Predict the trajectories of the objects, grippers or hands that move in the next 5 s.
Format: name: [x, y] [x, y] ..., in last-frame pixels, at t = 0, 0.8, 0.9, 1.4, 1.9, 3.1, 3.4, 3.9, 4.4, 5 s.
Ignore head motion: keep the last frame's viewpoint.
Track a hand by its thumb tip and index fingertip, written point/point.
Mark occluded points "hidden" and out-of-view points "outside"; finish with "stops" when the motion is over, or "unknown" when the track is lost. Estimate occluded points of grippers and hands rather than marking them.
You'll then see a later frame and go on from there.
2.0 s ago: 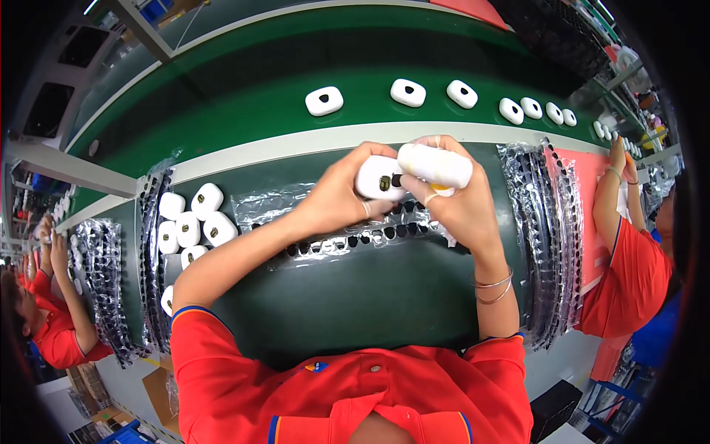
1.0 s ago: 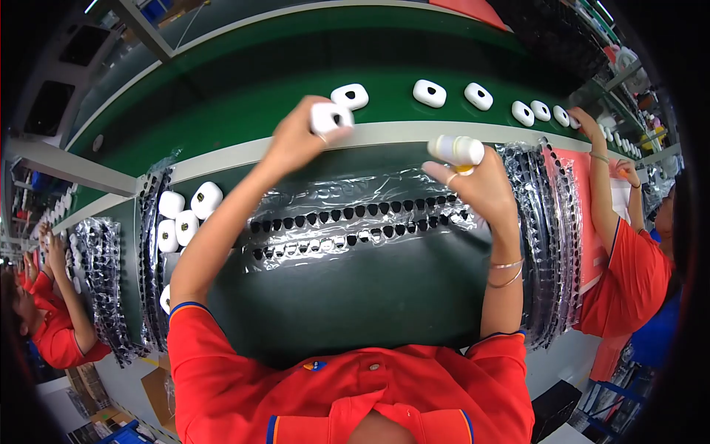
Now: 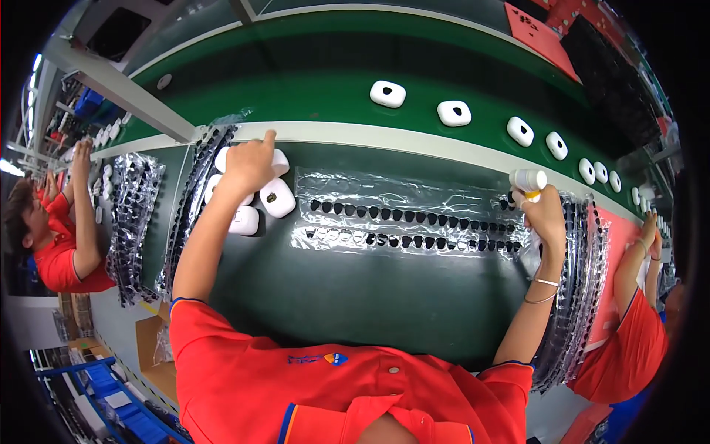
white glue bottle with yellow tape: [528, 181] [497, 195] [495, 196] [493, 197] [498, 182] [536, 184] [546, 174] [487, 188] [487, 198] [449, 193]
white rounded plastic case: [273, 163] [459, 194] [458, 196] [452, 191] [438, 168] [401, 97] stops
white rounded plastic case: [277, 198] [277, 198] [277, 198] [277, 198] [277, 198] [277, 198] [277, 202] [382, 194] [445, 198] [427, 185]
left hand: [289, 162]/[276, 141] [470, 222]/[477, 175] [468, 225]/[474, 182] [468, 218]/[472, 179] [449, 182]/[445, 155] [398, 238]/[416, 202] [291, 212]/[313, 171] [403, 220]/[398, 171] [457, 234]/[460, 179] [444, 212]/[449, 177]
right hand: [516, 194]/[517, 190] [475, 204]/[486, 184] [473, 208]/[485, 185] [472, 205]/[487, 181] [478, 197]/[493, 176] [524, 197]/[526, 195] [531, 187]/[533, 182] [455, 201]/[462, 179] [457, 206]/[468, 182] [436, 213]/[451, 184]

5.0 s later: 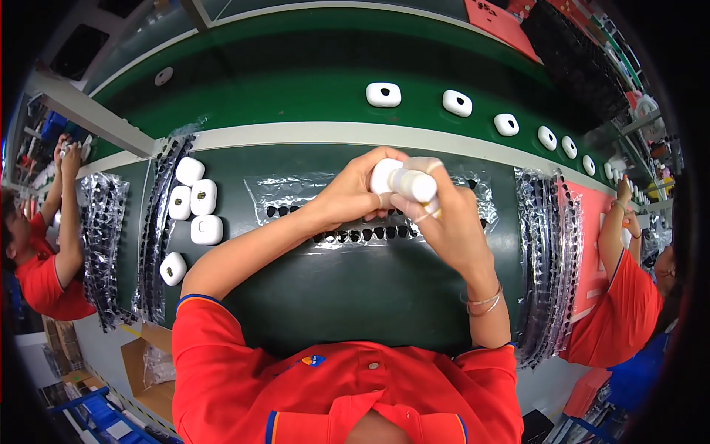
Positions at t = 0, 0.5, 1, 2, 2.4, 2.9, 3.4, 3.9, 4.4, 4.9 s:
white glue bottle with yellow tape: [413, 184] [485, 164] [517, 166] [408, 180] [402, 188] [390, 175] [462, 191] [334, 172] [366, 153] [355, 163]
white rounded plastic case: [387, 179] [311, 93] [351, 99] stops
white rounded plastic case: [190, 171] [190, 171] [190, 171] [364, 189] [359, 189] [340, 173] [268, 103] [245, 113] stops
white rounded plastic case: [203, 196] [203, 196] [203, 196] [203, 196] [203, 196] [203, 196] [203, 196] [203, 196] [204, 192] [277, 185]
left hand: [410, 204]/[413, 169] [318, 104]/[306, 87] [323, 177]/[311, 159] [379, 225]/[390, 166] [385, 217]/[390, 166] [367, 184]/[367, 158] [293, 129]/[287, 105] [319, 245]/[318, 225] [232, 194]/[204, 177] [292, 203]/[286, 162]
right hand: [401, 206]/[414, 175] [469, 183]/[481, 171] [505, 180]/[505, 178] [392, 197]/[388, 176] [392, 202]/[391, 179] [372, 200]/[382, 165] [448, 209]/[456, 189] [328, 197]/[342, 185] [352, 182]/[356, 171] [323, 190]/[328, 172]

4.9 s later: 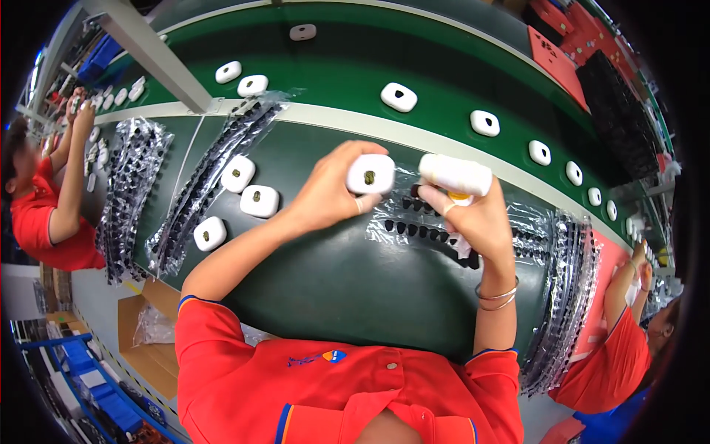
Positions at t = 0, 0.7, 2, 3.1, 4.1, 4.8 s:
white glue bottle with yellow tape: [455, 174] [448, 175] [426, 176] [474, 161] [435, 162] [408, 180]
white rounded plastic case: [371, 174] [394, 177] [470, 119] stops
white rounded plastic case: [253, 85] [253, 85] [253, 85] [356, 97] [411, 153] [400, 94]
left hand: [376, 196]/[378, 154] [406, 197]/[408, 159] [201, 160]/[193, 138] [347, 116]/[346, 85] [424, 180]/[426, 147] [374, 184]/[388, 120]
right hand: [421, 192]/[425, 176] [416, 185]/[434, 149] [407, 195]/[421, 182] [441, 174]/[447, 165] [424, 177]/[436, 151] [397, 200]/[415, 191]

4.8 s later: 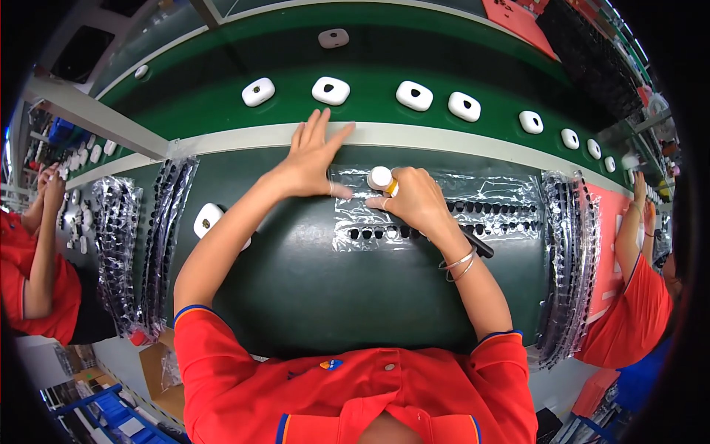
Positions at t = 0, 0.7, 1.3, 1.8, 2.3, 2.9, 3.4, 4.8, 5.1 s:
white glue bottle with yellow tape: [380, 179] [404, 160] [465, 140] [466, 140] [423, 161] [414, 170] [460, 145] [435, 160] [402, 173]
white rounded plastic case: [333, 39] [349, 44] [428, 149] [413, 146] [352, 94] [413, 95] stops
white rounded plastic case: [257, 92] [257, 92] [257, 92] [257, 92] [257, 92] [257, 92] [383, 120] [327, 79] [326, 90]
left hand: [348, 190]/[347, 120] [347, 49]/[339, 35] [439, 177]/[438, 131] [427, 167]/[427, 131] [361, 104]/[344, 81] [355, 167]/[354, 116] [387, 141]/[387, 100] [334, 91]/[321, 67] [370, 228]/[375, 196]
right hand: [374, 202]/[390, 188] [404, 183]/[406, 166] [441, 153]/[450, 132] [438, 153]/[460, 118] [405, 183]/[414, 166] [411, 195]/[415, 187] [427, 163]/[433, 148] [418, 178]/[427, 158] [399, 196]/[413, 181]

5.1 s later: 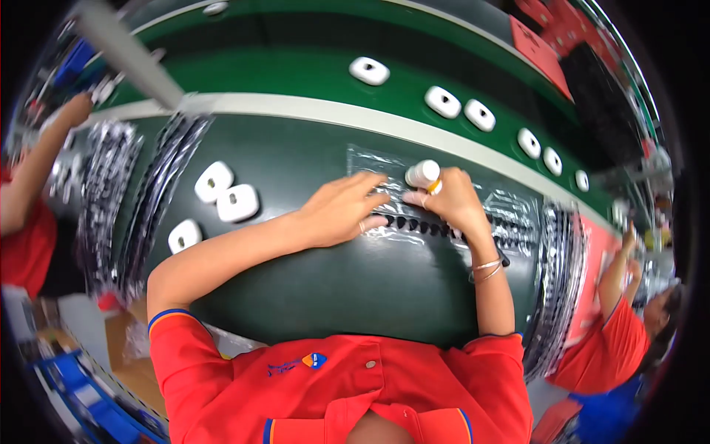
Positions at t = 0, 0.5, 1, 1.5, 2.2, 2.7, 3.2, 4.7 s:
white glue bottle with yellow tape: [423, 174] [423, 159] [478, 169] [497, 162] [519, 158] [489, 167] [468, 174] [454, 167]
white rounded plastic case: [237, 203] [237, 203] [305, 181] [433, 172] [427, 153] [436, 179] [424, 174] [486, 111]
left hand: [383, 220]/[394, 189] [320, 211]/[324, 168] [316, 202]/[307, 156] [439, 206]/[446, 133] [437, 182]/[434, 132] [445, 208]/[443, 154] [440, 203]/[440, 155] [236, 196]/[223, 143]
right hand: [416, 195]/[430, 184] [422, 191]/[420, 173] [445, 190]/[446, 174] [467, 179]/[467, 150] [483, 169]/[483, 151] [461, 178]/[468, 154] [446, 187]/[456, 154] [441, 186]/[443, 174]

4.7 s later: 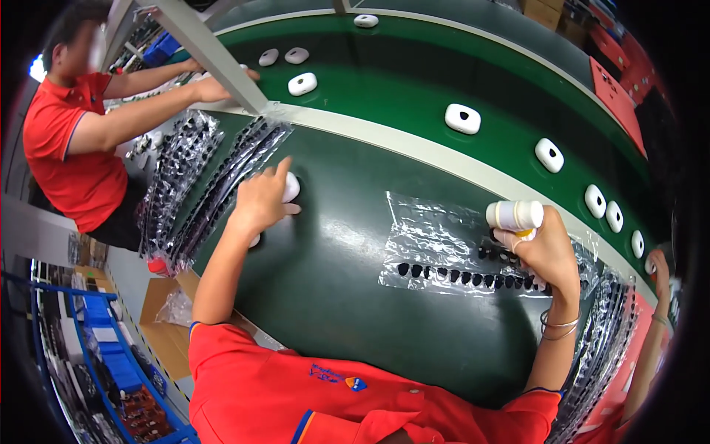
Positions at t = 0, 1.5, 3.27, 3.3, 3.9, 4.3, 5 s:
white glue bottle with yellow tape: [515, 215] [501, 215] [541, 222] [542, 223] [508, 221] [503, 224] [511, 228]
white rounded plastic case: [287, 186] [481, 204] [486, 128] stops
white rounded plastic case: [302, 83] [302, 83] [522, 216] [522, 217] [495, 207] [442, 112] [457, 120]
left hand: [300, 207]/[295, 155] [488, 232]/[496, 194] [508, 249]/[520, 201] [508, 251]/[520, 202] [500, 239]/[512, 201] [445, 124]/[436, 97] [439, 132]/[443, 117]
right hand: [498, 234]/[502, 221] [487, 232]/[504, 202] [523, 231]/[530, 211] [522, 233]/[528, 214] [498, 242]/[509, 209] [487, 242]/[498, 227] [501, 252]/[505, 242]

